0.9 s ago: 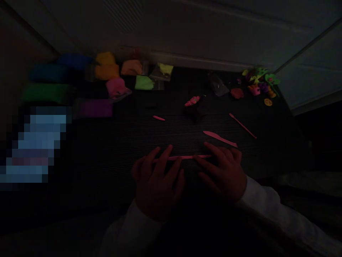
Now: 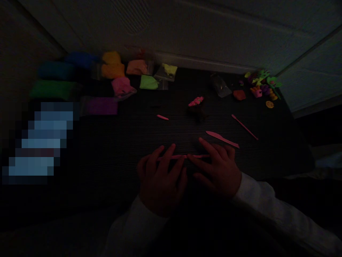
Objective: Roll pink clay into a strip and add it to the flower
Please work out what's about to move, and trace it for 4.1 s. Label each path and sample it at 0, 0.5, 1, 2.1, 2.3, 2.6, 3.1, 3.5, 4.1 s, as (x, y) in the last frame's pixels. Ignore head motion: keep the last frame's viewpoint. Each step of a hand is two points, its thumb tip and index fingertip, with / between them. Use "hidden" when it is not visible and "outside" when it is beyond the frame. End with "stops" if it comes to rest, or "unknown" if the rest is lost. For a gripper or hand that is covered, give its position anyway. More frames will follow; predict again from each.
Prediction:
left hand: (184, 170)/(185, 158) (182, 169)/(183, 158) (182, 169)/(183, 158) (180, 170)/(182, 158) (182, 170)/(184, 157) (184, 171)/(187, 158) (183, 170)/(184, 157) (155, 172)/(155, 157) (153, 164)/(152, 158)
right hand: (197, 175)/(190, 156) (192, 178)/(186, 157) (196, 177)/(190, 156) (209, 173)/(203, 155) (208, 173)/(202, 157) (211, 172)/(205, 156) (214, 170)/(209, 156) (217, 167)/(213, 156) (224, 152)/(225, 139)

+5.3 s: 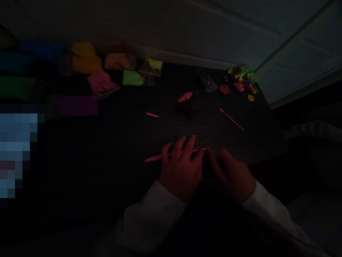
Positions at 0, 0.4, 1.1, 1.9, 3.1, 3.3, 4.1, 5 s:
pink plastic clay knife: (212, 155) (209, 154) (206, 150) (224, 148) (221, 138) (220, 141) (135, 173) (145, 165)
left hand: (202, 162)/(206, 150) (202, 162)/(206, 150) (202, 162)/(206, 150) (201, 156)/(203, 146) (147, 127)/(146, 121) (135, 129)/(136, 125) (140, 172)/(135, 164) (147, 171)/(142, 156)
right hand: (212, 160)/(214, 163) (209, 158)/(210, 160) (209, 157)/(208, 156) (228, 153)/(224, 148) (222, 145)/(216, 135) (219, 149)/(217, 142) (206, 155)/(203, 145) (215, 148)/(210, 145)

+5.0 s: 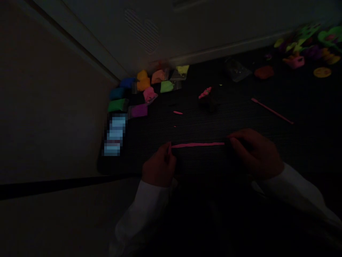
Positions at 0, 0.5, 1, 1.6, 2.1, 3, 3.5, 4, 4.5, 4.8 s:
pink plastic clay knife: (170, 149) (172, 149) (172, 150) (171, 149) (181, 142) (245, 125) stops
small pink clay piece: (178, 113) (178, 113) (178, 113) (178, 113) (178, 113) (178, 113) (178, 113) (179, 111) (174, 113) (175, 105)
left hand: (172, 154)/(170, 143) (174, 151)/(172, 143) (174, 149)/(173, 145) (174, 149)/(172, 143) (184, 146)/(184, 143) (171, 143)/(173, 141) (174, 126)/(176, 126) (176, 113)/(178, 113) (172, 113)/(176, 111) (177, 107)/(175, 104)
right hand: (233, 142)/(228, 139) (233, 143)/(228, 140) (232, 142)/(229, 139) (232, 143)/(229, 140) (224, 154)/(217, 141) (254, 132)/(252, 125) (254, 132)/(252, 127) stops

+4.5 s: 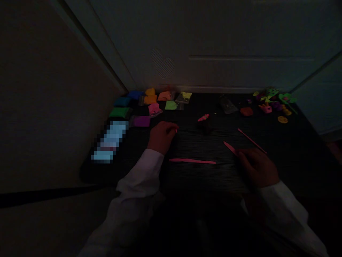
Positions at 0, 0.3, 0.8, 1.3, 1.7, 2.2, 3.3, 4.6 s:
small pink clay piece: (176, 130) (181, 125) (172, 121) (173, 131) (174, 134) (177, 133) (175, 134) (174, 134)
left hand: (175, 130)/(178, 128) (182, 127)/(180, 123) (171, 121)/(172, 119) (175, 132)/(174, 129) (175, 134)/(174, 132) (176, 136)/(179, 133) (176, 136)/(176, 131) (186, 162)/(189, 157)
right hand: (240, 156)/(237, 152) (240, 155)/(237, 152) (239, 155)/(237, 152) (240, 156)/(238, 152) (240, 157)/(238, 153) (241, 157)/(239, 153) (227, 158)/(224, 152) (203, 166)/(201, 158)

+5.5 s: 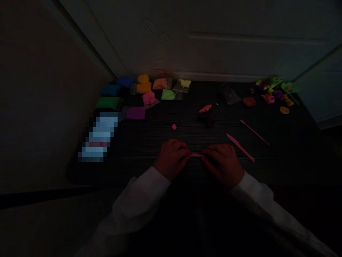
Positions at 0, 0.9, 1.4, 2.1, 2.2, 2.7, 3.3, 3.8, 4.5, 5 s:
long pink clay strip: (196, 155) (192, 156) (207, 149) (242, 149) (248, 148) (227, 132) hidden hidden hidden hidden
pink clay flower bouquet with black wrap: (206, 114) (206, 114) (206, 114) (217, 112) (217, 117) (201, 117) (214, 128) (217, 131) (214, 124) (215, 124)
left hand: (190, 156)/(192, 154) (188, 159)/(190, 158) (195, 134)/(194, 134) (220, 120)/(211, 121) (217, 125)/(211, 122) (205, 128)/(205, 123) (214, 143)/(213, 128) (214, 143)/(211, 129) (213, 137)/(211, 124) (215, 138)/(211, 123)
right hand: (205, 160)/(202, 152) (197, 159)/(194, 156) (215, 158)/(212, 156) (248, 157)/(242, 153) (249, 153)/(244, 148) (236, 137)/(229, 134) (223, 135)/(222, 136) (220, 137)/(217, 135) (219, 133)/(217, 134) (218, 133)/(216, 131)

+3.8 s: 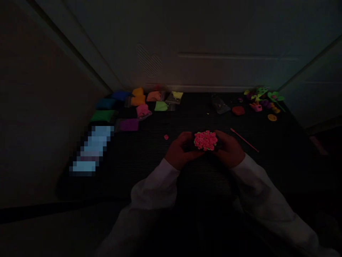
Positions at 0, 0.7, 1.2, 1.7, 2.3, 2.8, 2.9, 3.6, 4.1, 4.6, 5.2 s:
pink clay flower bouquet with black wrap: (205, 141) (201, 135) (203, 136) (202, 135) (201, 135) (202, 138) (201, 138) (203, 133) stops
left hand: (203, 154)/(200, 139) (202, 148)/(200, 134) (203, 148)/(200, 134) (203, 146)/(198, 132) (204, 147)/(199, 132) (205, 150)/(200, 134) (204, 149)/(200, 134) (200, 143)/(196, 138) (198, 143)/(193, 135) stops
right hand: (209, 147)/(206, 145) (207, 143)/(206, 144) (206, 144)/(204, 141) (205, 143)/(203, 140) (205, 143)/(206, 141) (204, 148)/(205, 143) (205, 146)/(205, 143) (207, 142)/(206, 140) (205, 144)/(203, 139) (204, 141)/(202, 135) (202, 140)/(201, 135)

